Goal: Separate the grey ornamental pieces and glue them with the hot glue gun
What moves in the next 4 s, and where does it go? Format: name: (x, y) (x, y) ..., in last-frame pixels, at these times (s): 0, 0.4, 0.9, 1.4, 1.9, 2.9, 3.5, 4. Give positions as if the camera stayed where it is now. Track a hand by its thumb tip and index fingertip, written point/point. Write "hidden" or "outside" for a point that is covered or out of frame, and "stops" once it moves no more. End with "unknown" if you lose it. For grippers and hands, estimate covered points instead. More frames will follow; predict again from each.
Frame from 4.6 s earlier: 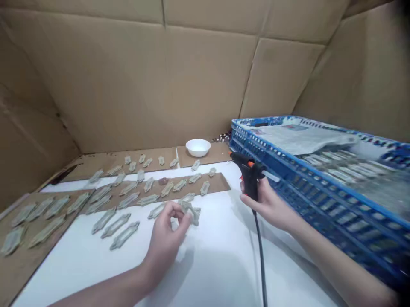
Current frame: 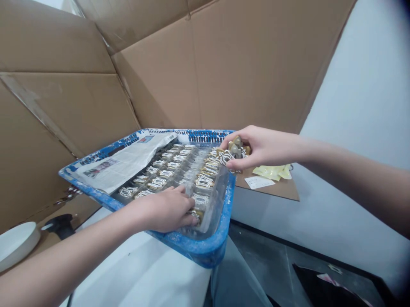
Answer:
bunch of grey and gold ornaments: (234, 153) (226, 168) (238, 162) (176, 299) (123, 285) (128, 273) stops
bunch of grey and gold ornaments: (194, 217) (196, 216) (197, 207) (78, 252) (90, 300) (117, 259) stops
bunch of grey and gold ornaments: hidden hidden hidden hidden hidden (207, 166) (204, 164) (214, 152)
left hand: (198, 219)/(189, 216) (198, 221)/(194, 218) (202, 218)/(192, 212) (85, 251)/(76, 259) (95, 292)/(87, 305) (202, 183)/(206, 178) (205, 186)/(207, 181) (206, 187)/(204, 183)
right hand: (228, 167)/(221, 156) (221, 188)/(212, 174) (229, 182)/(221, 166) outside (114, 305)/(100, 286) (211, 176)/(210, 175) (211, 176)/(207, 171) (217, 160)/(211, 150)

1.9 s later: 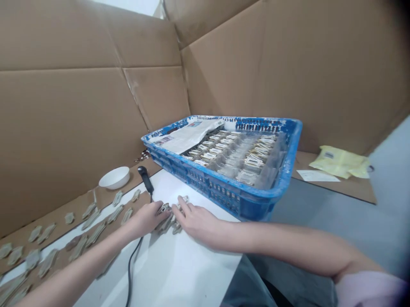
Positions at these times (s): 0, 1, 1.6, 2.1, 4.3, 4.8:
bunch of grey and gold ornaments: (164, 215) (183, 195) stops
bunch of grey and gold ornaments: hidden (255, 148) (251, 147) (266, 135) hidden (171, 200)
bunch of grey and gold ornaments: hidden (255, 159) (254, 159) (256, 157) (152, 197) (160, 210)
left hand: (170, 209)/(163, 216) (253, 158)/(255, 155) (254, 162)/(256, 160) (256, 162)/(253, 160) (152, 199)/(148, 202) (162, 210)/(159, 213)
right hand: (184, 217)/(175, 206) (263, 153)/(260, 154) (261, 155)/(256, 151) (272, 139)/(265, 131) unknown

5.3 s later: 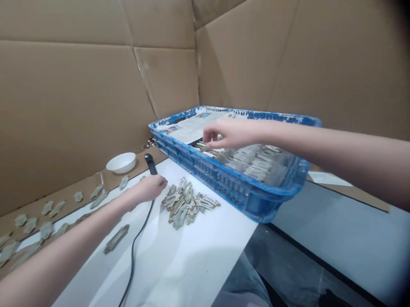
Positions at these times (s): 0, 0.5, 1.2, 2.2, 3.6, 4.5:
bunch of grey and gold ornaments: hidden (275, 141) (275, 136) (272, 137) (270, 138) (260, 109)
grey ornamental piece: hidden hidden (271, 131) (261, 121) hidden (211, 123)
left hand: (168, 184)/(168, 189) (231, 142)/(225, 148) (267, 145)/(269, 146) (256, 127)/(254, 129) (239, 126)/(237, 128) (204, 128)/(200, 130)
right hand: (210, 146)/(207, 146) (280, 139)/(275, 140) (277, 144)/(275, 142) (271, 142)/(275, 140) (270, 146)/(271, 143) (256, 117)/(249, 115)

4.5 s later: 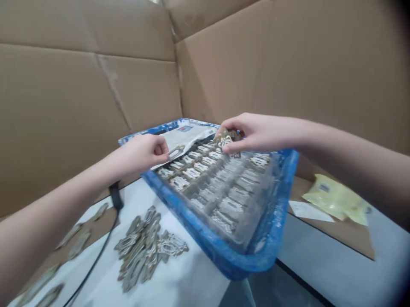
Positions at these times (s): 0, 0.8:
bunch of grey and gold ornaments: (229, 141) (135, 236)
grey ornamental piece: (176, 152) (126, 230)
left hand: (165, 159)/(163, 159) (125, 229)/(124, 232)
right hand: (223, 152)/(218, 145) (146, 236)/(140, 235)

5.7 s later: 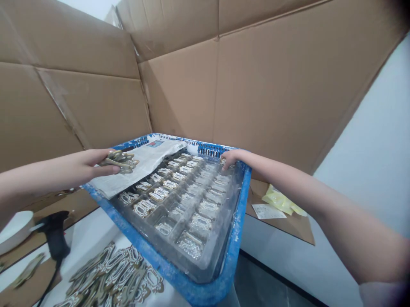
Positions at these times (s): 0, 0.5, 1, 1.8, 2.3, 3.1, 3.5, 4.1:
bunch of grey and gold ornaments: (120, 161) (54, 216) (56, 287) hidden hidden hidden hidden hidden
bunch of grey and gold ornaments: (225, 162) (169, 154) (66, 298) hidden hidden hidden hidden hidden
left hand: (123, 166)/(125, 158) (60, 230)/(79, 216) (61, 290)/(66, 289) unknown
right hand: (222, 166)/(220, 161) (162, 173)/(159, 154) (84, 301)/(76, 296) unknown

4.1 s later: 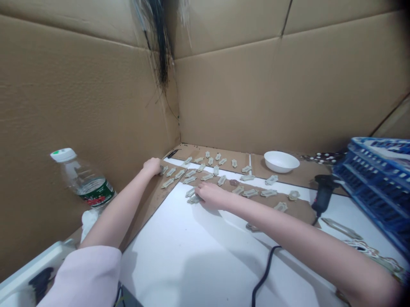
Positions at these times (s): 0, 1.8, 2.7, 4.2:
stack of grey ornamental pieces: (163, 170) hidden (173, 168) outside
stack of grey ornamental pieces: (194, 195) (201, 175) (210, 164) outside
right hand: (203, 199)/(201, 198) (202, 180)/(200, 176) (208, 171)/(210, 167) outside

